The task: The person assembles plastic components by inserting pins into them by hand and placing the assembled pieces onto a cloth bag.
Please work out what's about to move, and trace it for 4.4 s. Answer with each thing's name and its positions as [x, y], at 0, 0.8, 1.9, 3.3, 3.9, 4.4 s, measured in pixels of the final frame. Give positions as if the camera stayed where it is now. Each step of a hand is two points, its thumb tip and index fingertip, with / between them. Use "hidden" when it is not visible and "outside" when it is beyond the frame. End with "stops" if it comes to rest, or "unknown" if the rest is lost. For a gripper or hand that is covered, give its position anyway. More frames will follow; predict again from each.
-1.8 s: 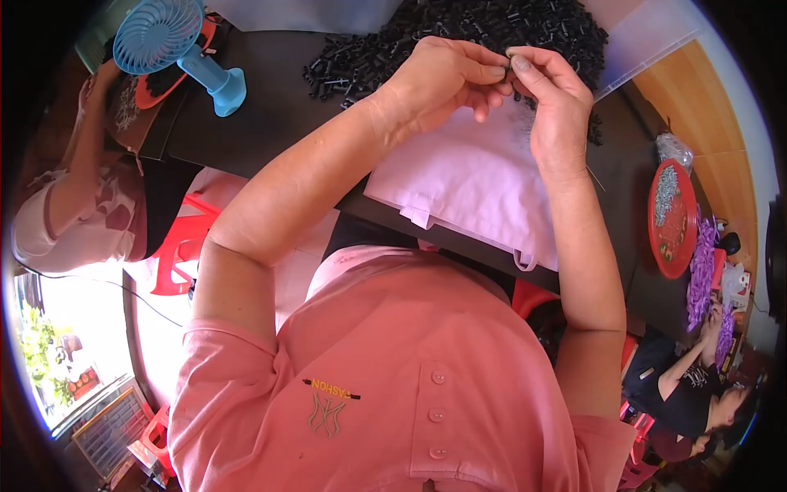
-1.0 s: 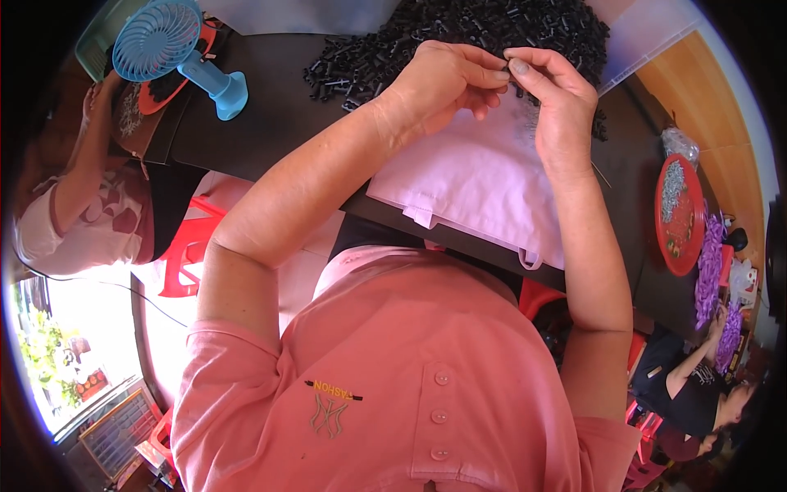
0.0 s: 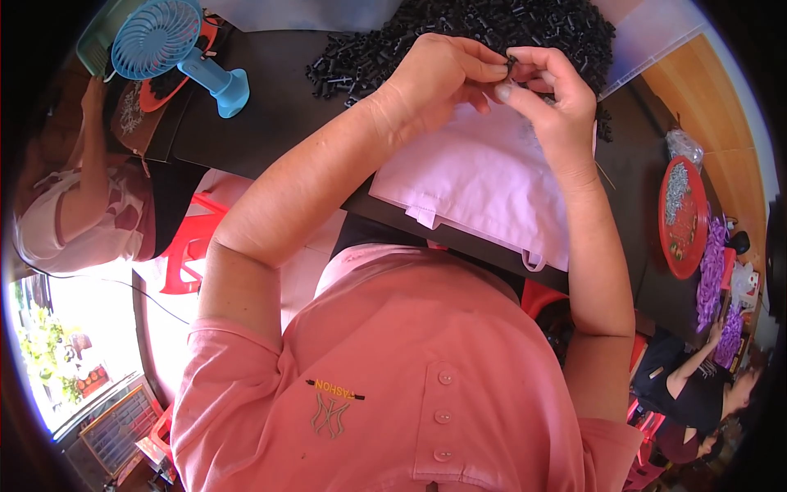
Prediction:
left hand: [500, 68]/[505, 70] [507, 58]/[515, 84] [515, 110]/[525, 103] [523, 90]/[523, 98] [526, 90]/[520, 98] [529, 104]/[525, 103]
right hand: [506, 83]/[511, 59] [515, 90]/[537, 76] [580, 92]/[581, 86] [533, 106]/[533, 93] [541, 97]/[536, 100] [542, 99]/[535, 104]

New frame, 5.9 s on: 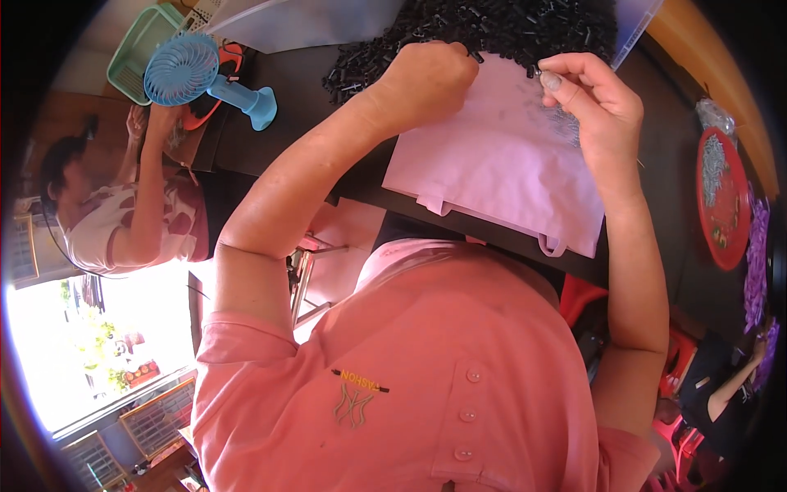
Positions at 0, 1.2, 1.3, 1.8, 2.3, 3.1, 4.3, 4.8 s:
small black plastic plunger: [476, 57] [457, 4] [457, 4] outside hidden hidden [450, 11] [475, 23]
left hand: [455, 86]/[453, 79] [447, 5]/[448, 7] [446, 3]/[450, 5] outside/[437, 2] [430, 3]/[436, 5] [428, 3]/[435, 4] [436, 8]/[442, 14] [466, 26]/[471, 30]
right hand: [548, 78]/[544, 69] [529, 88]/[524, 77] [507, 88]/[501, 79] [472, 77]/[454, 70] [519, 55]/[507, 49] [498, 62]/[478, 55] [481, 64]/[464, 58] [504, 26]/[495, 15]

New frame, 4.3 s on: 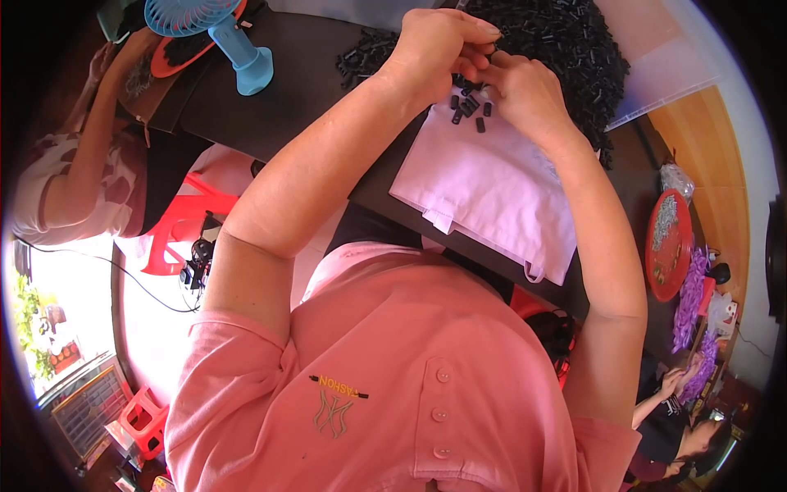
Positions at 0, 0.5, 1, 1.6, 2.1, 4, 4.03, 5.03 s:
small black plastic plunger: [499, 37] [520, 58] [532, 76] [533, 86] hidden hidden hidden hidden
black plastic housing: hidden [535, 69] [536, 77] [537, 89] [524, 83] hidden hidden hidden
left hand: [488, 29]/[490, 36] [511, 58]/[511, 62] [528, 80]/[526, 81] [528, 92]/[525, 90] [522, 92]/[519, 91] [524, 104]/[526, 101] [524, 108]/[526, 104] [528, 100]/[527, 90]
right hand: [495, 89]/[480, 79] [545, 70]/[539, 58] [543, 73]/[538, 62] [541, 85]/[542, 78] [526, 90]/[529, 85] [578, 115]/[578, 109] [578, 114]/[579, 108] [596, 107]/[591, 97]

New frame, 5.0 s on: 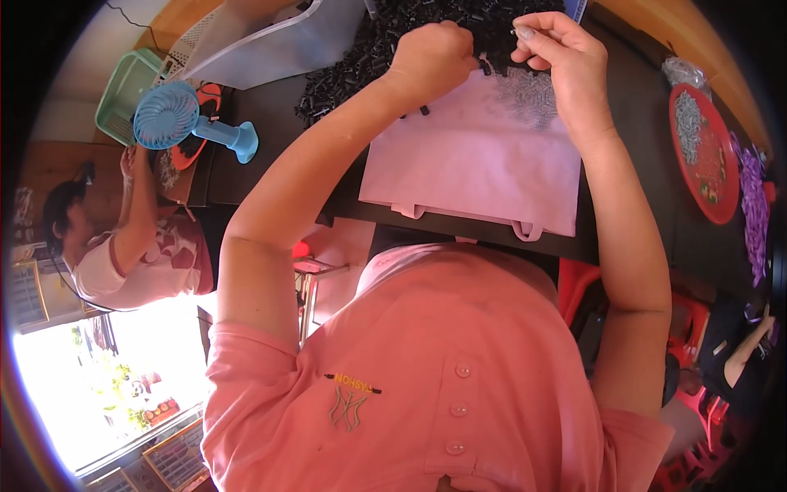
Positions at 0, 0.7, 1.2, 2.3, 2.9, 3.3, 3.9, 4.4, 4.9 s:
small black plastic plunger: [483, 65] [482, 55] [475, 56] [472, 66] [418, 25] [434, 32] [462, 50] [466, 53] hidden
black plastic housing: hidden hidden hidden hidden hidden [458, 55] [473, 53] [474, 52] [472, 65]
left hand: [471, 61]/[466, 53] [478, 61]/[480, 59] [461, 54]/[468, 50] [469, 68]/[477, 66] [411, 30]/[418, 28] [430, 39]/[437, 38] [459, 56]/[464, 53] [464, 61]/[466, 59] [471, 69]/[470, 64]
right hand: [522, 30]/[513, 24] [486, 49]/[483, 46] [486, 57]/[484, 55] [481, 60]/[477, 54] [477, 63]/[463, 61] [472, 57]/[463, 53] [476, 45]/[473, 38] [482, 45]/[472, 35] [479, 52]/[466, 48]

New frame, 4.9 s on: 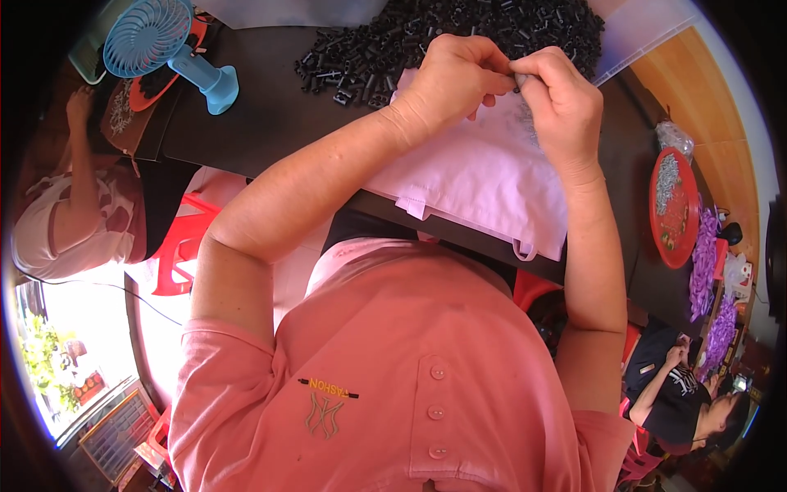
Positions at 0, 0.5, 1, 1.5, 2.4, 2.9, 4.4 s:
black plastic housing: [515, 81] [512, 60] [517, 77] hidden hidden hidden hidden
left hand: [512, 84]/[509, 78] [502, 67]/[502, 67] [508, 66]/[512, 74] [514, 62]/[520, 86] [476, 120]/[474, 108] [516, 48]/[513, 59] [499, 81]/[502, 78]
right hand: [528, 72]/[521, 65] [512, 78]/[518, 49] [513, 82]/[524, 65] [517, 89]/[541, 79] [558, 57]/[564, 55] [530, 62]/[517, 48] [515, 74]/[510, 69]

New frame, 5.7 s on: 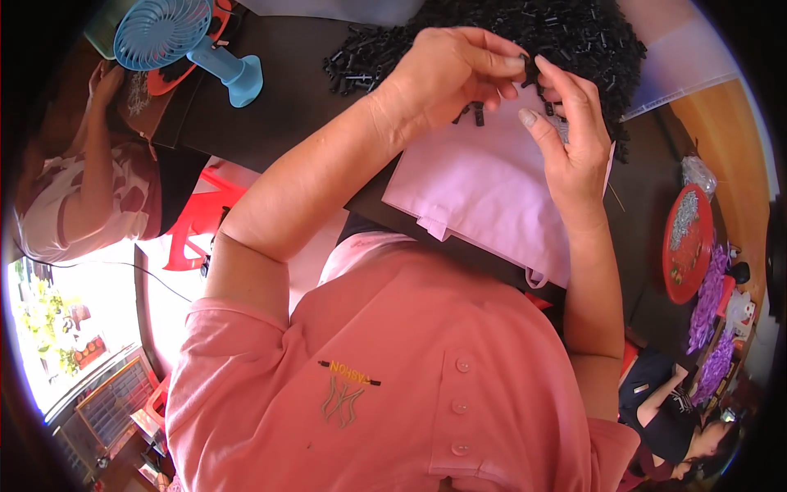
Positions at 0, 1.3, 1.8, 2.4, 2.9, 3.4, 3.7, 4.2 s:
small black plastic plunger: [529, 69] outside outside outside [494, 21] [533, 73] [535, 72] [536, 82]
black plastic housing: hidden hidden hidden hidden [506, 58] [544, 67] [542, 71] [542, 84]
left hand: [514, 60]/[519, 61] [468, 4]/[473, 4] outside/[464, 0] [462, 5]/[468, 7] [484, 25]/[488, 27] [524, 72]/[525, 73] [529, 76]/[530, 77] [533, 88]/[534, 84]
right hand: [535, 109]/[538, 77] [490, 90]/[480, 77] [494, 85]/[480, 62] [503, 76]/[492, 69] [515, 60]/[512, 54] [555, 66]/[544, 54] [548, 70]/[541, 61] [550, 74]/[550, 68]

